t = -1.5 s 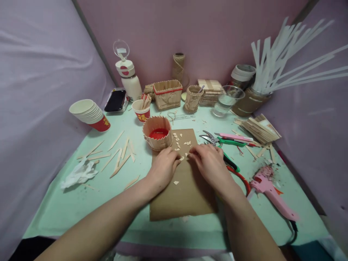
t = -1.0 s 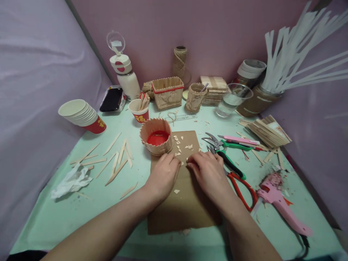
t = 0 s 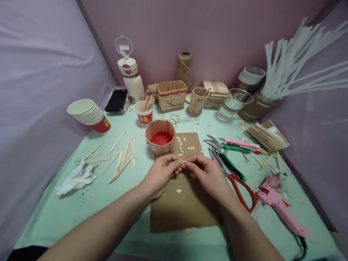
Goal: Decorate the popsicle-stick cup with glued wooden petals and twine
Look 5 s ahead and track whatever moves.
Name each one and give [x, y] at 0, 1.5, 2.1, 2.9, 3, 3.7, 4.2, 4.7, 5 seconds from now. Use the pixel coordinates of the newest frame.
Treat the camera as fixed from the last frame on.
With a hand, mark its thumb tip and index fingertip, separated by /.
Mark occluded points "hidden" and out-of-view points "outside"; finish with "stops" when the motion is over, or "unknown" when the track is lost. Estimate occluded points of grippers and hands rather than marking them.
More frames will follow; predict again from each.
small wooden petal: [184, 162] [185, 159] [187, 161] [190, 160] [197, 154] [200, 154] [204, 154] [201, 154] [198, 154]
small wooden petal: [182, 162] [182, 160] [184, 162] [186, 163] [188, 168] hidden hidden hidden hidden
left hand: [186, 159]/[183, 162] [186, 161]/[181, 159] [187, 161]/[185, 162] [185, 163]/[186, 164] [186, 168]/[188, 170] [180, 160]/[178, 157] [175, 158]/[173, 163] [172, 163]/[174, 167] [173, 162]/[174, 167]
right hand: [185, 162]/[183, 166] [190, 161]/[187, 159] [187, 160]/[188, 166] [191, 158]/[193, 163] [198, 154]/[199, 158] [214, 153]/[213, 157] [208, 157]/[207, 162] [205, 156]/[204, 160] [202, 157]/[201, 161]

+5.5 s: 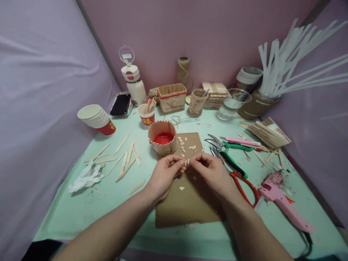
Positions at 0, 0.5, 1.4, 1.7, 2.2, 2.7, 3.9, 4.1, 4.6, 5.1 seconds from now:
small wooden petal: [189, 161] [187, 162] [195, 155] [199, 153] [205, 153] [205, 153] [189, 162] [188, 163] [187, 162] [185, 163]
left hand: [187, 160]/[185, 162] [188, 160]/[183, 159] [182, 163]/[186, 162] [182, 157]/[185, 155] [184, 147]/[184, 147] [188, 151]/[189, 152] [188, 163]/[184, 161] [186, 162]/[184, 161] [185, 162]/[181, 159] [183, 162]/[180, 160]
right hand: [189, 160]/[190, 165] [187, 160]/[189, 166] [195, 155]/[197, 159] [201, 153]/[201, 158] [207, 155]/[206, 159] [208, 153]/[206, 158] [189, 162]/[190, 167] [188, 162]/[189, 167] stops

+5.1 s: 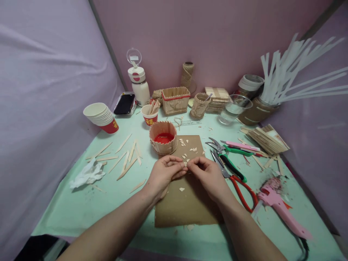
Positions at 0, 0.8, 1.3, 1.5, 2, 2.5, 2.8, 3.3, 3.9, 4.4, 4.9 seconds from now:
left hand: [184, 163]/[181, 161] [182, 162]/[183, 161] [185, 163]/[184, 161] [186, 164]/[185, 162] [187, 168]/[184, 165] [187, 169]/[185, 165] [189, 168]/[191, 166] [189, 168]/[189, 172] [193, 178]/[196, 181] [190, 170]/[191, 180] [191, 173]/[193, 181]
right hand: [187, 163]/[188, 167] [187, 163]/[186, 167] [187, 163]/[186, 166] [188, 163]/[187, 167] [186, 165]/[187, 170] [184, 163]/[185, 167] [192, 165]/[192, 171] [208, 160]/[208, 165] [179, 119]/[180, 114] unknown

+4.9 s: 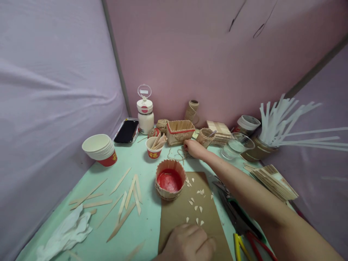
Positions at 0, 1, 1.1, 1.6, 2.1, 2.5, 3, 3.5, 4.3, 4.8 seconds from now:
small wooden petal: hidden [202, 218] [202, 217] [201, 212] [200, 213] [199, 210] [197, 211] [198, 210] stops
left hand: [209, 239]/[210, 249] [206, 220]/[201, 215] [204, 217]/[202, 215] [205, 215]/[200, 212] [207, 214]/[201, 210] [204, 210]/[198, 207] [203, 212]/[197, 207] [201, 210]/[197, 206] [202, 211]/[197, 208] [205, 214]/[198, 209]
right hand: [181, 150]/[181, 145] [206, 219]/[203, 224] [206, 219]/[203, 219] [227, 181]/[224, 183] [215, 164]/[213, 164] [201, 159]/[201, 153] [210, 200]/[211, 200] [204, 211]/[205, 205] stops

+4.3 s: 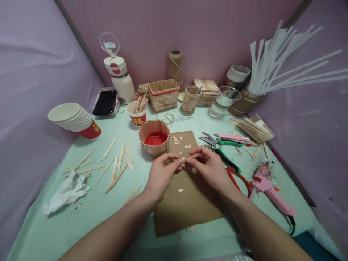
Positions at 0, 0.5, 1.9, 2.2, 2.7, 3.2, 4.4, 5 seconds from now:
left hand: [185, 158]/[181, 158] [187, 160]/[182, 158] [183, 160]/[181, 158] [183, 159]/[181, 158] [184, 158]/[181, 156] [189, 163]/[185, 161] stops
right hand: [185, 158]/[190, 154] [186, 158]/[191, 154] [169, 115]/[171, 111] [178, 113]/[180, 110] [189, 157]/[189, 157] [193, 166]/[190, 169] [191, 163]/[188, 162] [188, 162]/[187, 167]

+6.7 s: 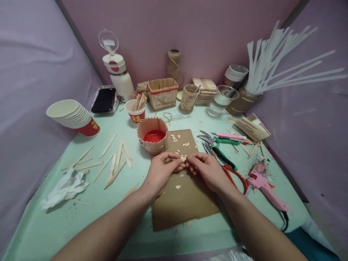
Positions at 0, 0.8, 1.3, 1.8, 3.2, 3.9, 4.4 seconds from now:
pink hot glue gun: [263, 184] [263, 184] [263, 184] hidden [221, 184] [233, 190] hidden
small wooden petal: [182, 159] [187, 165] [190, 165] [189, 165] [185, 164] [185, 163] [185, 159]
small wooden petal: [185, 158] [194, 185] stops
left hand: [184, 158]/[181, 158] [189, 163]/[185, 164] [194, 164]/[186, 164] [194, 164]/[186, 165] [190, 163]/[185, 164] [189, 163]/[184, 163] [188, 161]/[184, 162]
right hand: [186, 156]/[186, 163] [197, 183]/[198, 190] [262, 185]/[268, 179] unknown

